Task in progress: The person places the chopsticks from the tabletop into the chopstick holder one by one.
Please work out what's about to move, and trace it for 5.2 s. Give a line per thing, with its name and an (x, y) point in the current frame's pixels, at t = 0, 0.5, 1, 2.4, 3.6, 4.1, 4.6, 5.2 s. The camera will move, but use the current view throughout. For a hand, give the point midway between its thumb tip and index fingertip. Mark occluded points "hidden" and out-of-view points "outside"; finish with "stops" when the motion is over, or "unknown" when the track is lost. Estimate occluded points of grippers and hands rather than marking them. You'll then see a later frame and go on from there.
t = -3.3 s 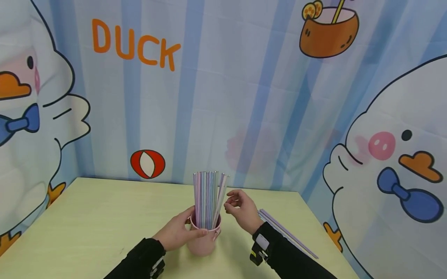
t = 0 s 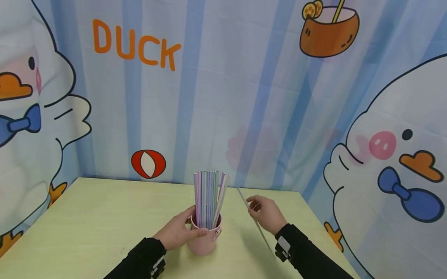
pale green chopstick: (256, 222) (240, 189) (237, 180) (222, 201) stops
light blue chopstick: (278, 230) (278, 230) (278, 230) (278, 230) (278, 230) (278, 230) (278, 230) (266, 225)
right hand: (245, 201) (242, 170) (242, 162) (225, 191) (254, 209) (269, 223) stops

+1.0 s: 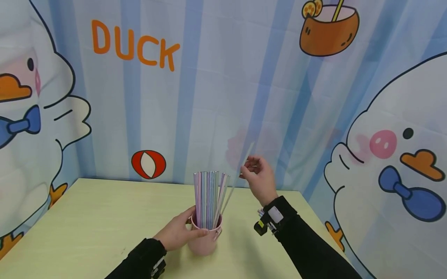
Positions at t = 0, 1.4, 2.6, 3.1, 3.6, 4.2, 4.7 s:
pale green chopstick: (237, 180) (223, 201) stops
light blue chopstick: hidden (272, 226) (272, 226) (272, 226) (272, 226) (269, 226) (267, 236)
right hand: (242, 162) (226, 191) (254, 209) (270, 222) (270, 225) (268, 225) (261, 225)

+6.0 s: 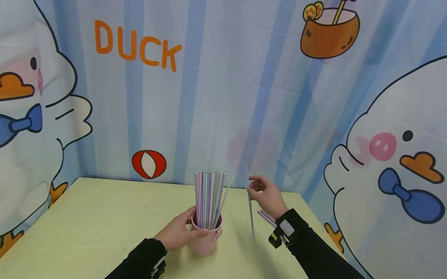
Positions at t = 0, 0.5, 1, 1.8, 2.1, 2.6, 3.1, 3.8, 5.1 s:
light blue chopstick: (249, 201) (242, 182) (229, 191) (226, 199) (223, 202) stops
right hand: (246, 182) (244, 165) (236, 170) (227, 191) (225, 195) (226, 199) (252, 208) (270, 221) unknown

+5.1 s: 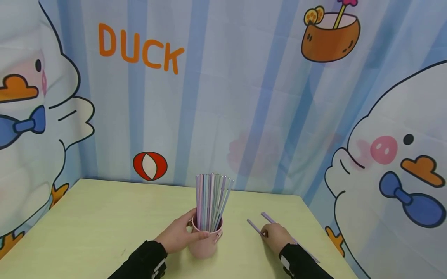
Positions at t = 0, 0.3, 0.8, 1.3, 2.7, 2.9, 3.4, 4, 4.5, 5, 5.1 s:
purple chopstick: hidden (261, 244) (256, 232) (252, 213) (231, 195) (229, 198) (226, 202) (224, 205) stops

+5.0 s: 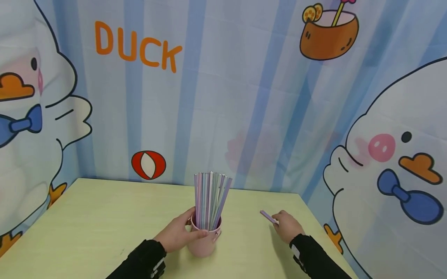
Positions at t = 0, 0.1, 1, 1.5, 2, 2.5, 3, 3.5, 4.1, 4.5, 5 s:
purple chopstick: (272, 221) (272, 221) (272, 221) (270, 233) (263, 237) (258, 241) (248, 222) (243, 198) (236, 183) (229, 192) (227, 197)
right hand: (268, 216) (270, 218) (272, 222) (268, 226) unknown

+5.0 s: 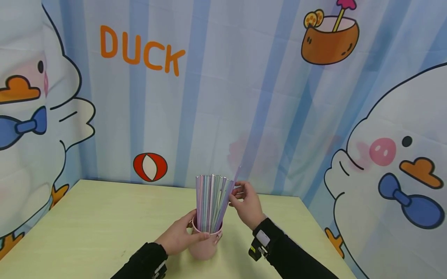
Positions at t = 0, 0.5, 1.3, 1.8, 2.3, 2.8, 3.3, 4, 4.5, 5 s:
purple chopstick: (279, 226) (279, 226) (279, 226) (279, 226) (279, 226) (275, 225) (275, 238) (259, 244) (244, 223) (240, 191)
right hand: (230, 187) (226, 196) (231, 205) (263, 215) (274, 222) (273, 225) (271, 230) (253, 229) (242, 197) (248, 173)

